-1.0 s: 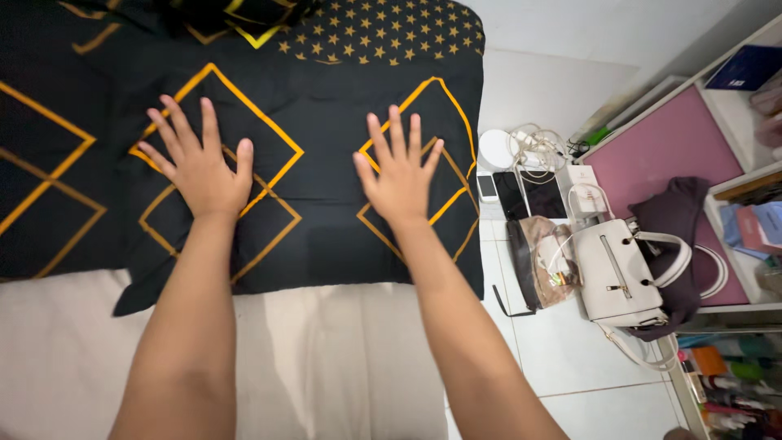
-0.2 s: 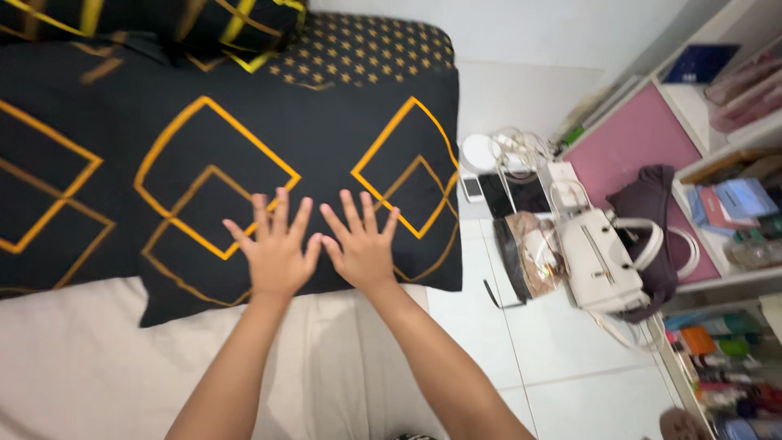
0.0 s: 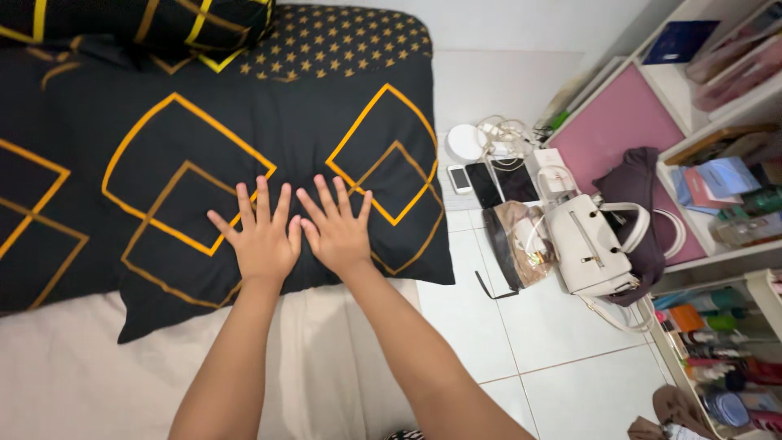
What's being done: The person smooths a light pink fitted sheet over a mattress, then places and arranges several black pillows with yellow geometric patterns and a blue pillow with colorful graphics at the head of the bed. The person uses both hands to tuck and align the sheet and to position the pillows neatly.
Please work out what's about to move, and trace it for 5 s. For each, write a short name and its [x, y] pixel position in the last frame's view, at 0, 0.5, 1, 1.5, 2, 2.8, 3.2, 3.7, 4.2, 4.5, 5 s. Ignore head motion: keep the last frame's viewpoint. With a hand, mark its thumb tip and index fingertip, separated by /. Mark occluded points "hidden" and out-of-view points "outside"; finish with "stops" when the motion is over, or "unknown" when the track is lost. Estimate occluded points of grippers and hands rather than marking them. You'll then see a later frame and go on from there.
blue pillow with colorful car graphics: hidden outside outside outside outside outside [276, 329] [272, 255] [298, 258] [305, 262] [287, 277]
left hand: [296, 222]/[285, 189] [350, 223]/[332, 185] outside outside outside unknown
right hand: [305, 223]/[303, 192] [342, 226]/[356, 194] outside outside outside unknown

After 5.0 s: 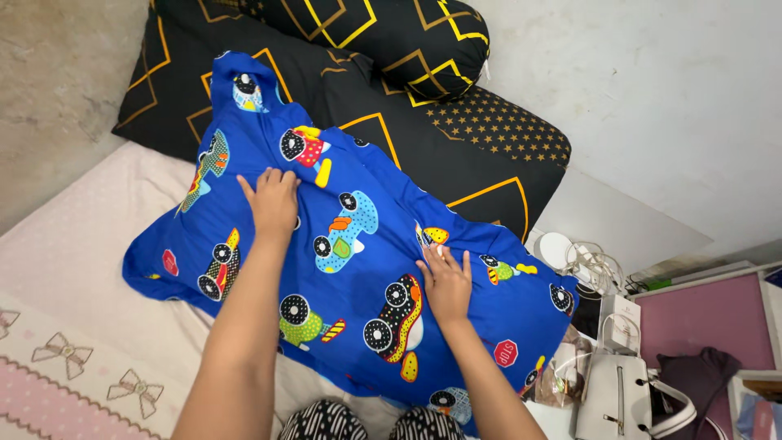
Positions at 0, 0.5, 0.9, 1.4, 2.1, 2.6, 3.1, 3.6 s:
blue pillow with colorful car graphics: [348, 257] [337, 290] [337, 286] [328, 172] [380, 117] [382, 110] [377, 115] [339, 103]
left hand: [296, 180]/[289, 180] [233, 248]/[229, 240] [166, 248]/[177, 246] [87, 34]/[89, 25] [351, 107]/[323, 65] [347, 118]/[319, 87] [350, 134]/[321, 107] [329, 142]/[303, 110]
right hand: [419, 260]/[427, 244] [460, 291]/[465, 270] [507, 250]/[513, 226] [520, 91]/[522, 61] [409, 91]/[430, 54] [398, 111]/[420, 76] [401, 120]/[420, 86] [380, 109]/[401, 79]

